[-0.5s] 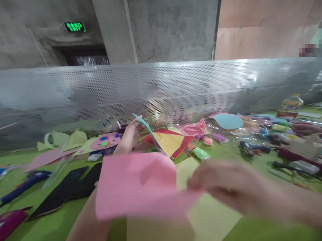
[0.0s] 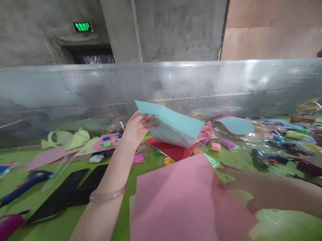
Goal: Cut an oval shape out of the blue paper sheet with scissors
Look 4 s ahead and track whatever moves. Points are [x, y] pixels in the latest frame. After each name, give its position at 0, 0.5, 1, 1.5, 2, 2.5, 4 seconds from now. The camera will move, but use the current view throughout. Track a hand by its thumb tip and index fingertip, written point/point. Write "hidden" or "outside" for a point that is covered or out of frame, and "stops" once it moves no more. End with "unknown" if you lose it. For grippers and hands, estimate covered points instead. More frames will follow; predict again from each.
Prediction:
plastic pack of blue and yellow paper: [171, 125] [152, 115] [156, 127] [165, 112] [160, 128] [159, 129] [162, 137]
large pink paper sheet: [169, 201] [181, 198] stops
left hand: [146, 116]/[144, 114] [121, 99]/[113, 103] [104, 114]/[108, 115] [145, 117]/[142, 108] [135, 114]/[133, 111] [143, 148]/[142, 143] [144, 148]/[145, 143]

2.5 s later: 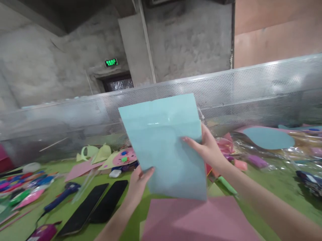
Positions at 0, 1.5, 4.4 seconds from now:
plastic pack of blue and yellow paper: [169, 147] [173, 155] [184, 153]
left hand: [153, 167]/[153, 161] [154, 167]/[156, 161] [162, 189]/[166, 179]
right hand: [185, 136]/[188, 122] [170, 113]/[177, 115] [175, 168]/[177, 166]

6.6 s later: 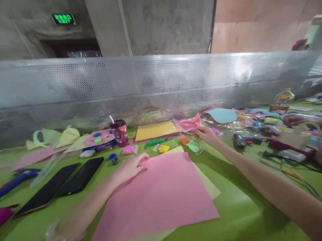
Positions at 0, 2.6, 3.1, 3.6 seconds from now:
large pink paper sheet: [161, 193] [164, 183] [163, 188] [162, 187]
large pale yellow paper sheet: [206, 184] [172, 141] [176, 152] [200, 181]
left hand: [147, 166]/[148, 160] [146, 159]/[148, 160] [153, 174]/[159, 161] [155, 171]/[160, 161]

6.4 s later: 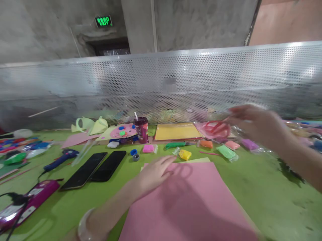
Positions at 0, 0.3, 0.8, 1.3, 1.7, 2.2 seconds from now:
red-handled scissors: [220, 127] [186, 171] [186, 166] [201, 151] [211, 145] [213, 145]
left hand: [174, 171]/[177, 157] [182, 176]/[182, 173] [180, 166]/[176, 163] [170, 173]/[168, 163] [167, 178]/[164, 165] [162, 171]/[158, 168]
right hand: [231, 119]/[227, 121] [186, 159]/[189, 161] [193, 178]/[179, 166] [201, 152]/[198, 153] [208, 147]/[206, 146] [209, 146]/[207, 146]

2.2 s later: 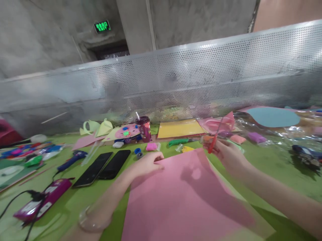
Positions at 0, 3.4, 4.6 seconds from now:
large pink paper sheet: [181, 195] [182, 195] [194, 189]
red-handled scissors: [214, 139] [213, 139] [230, 150]
left hand: [164, 167]/[160, 164] [185, 191]/[183, 158] [180, 168]/[181, 166]
right hand: [210, 140]/[208, 141] [211, 141]/[211, 137] [212, 156]/[211, 160]

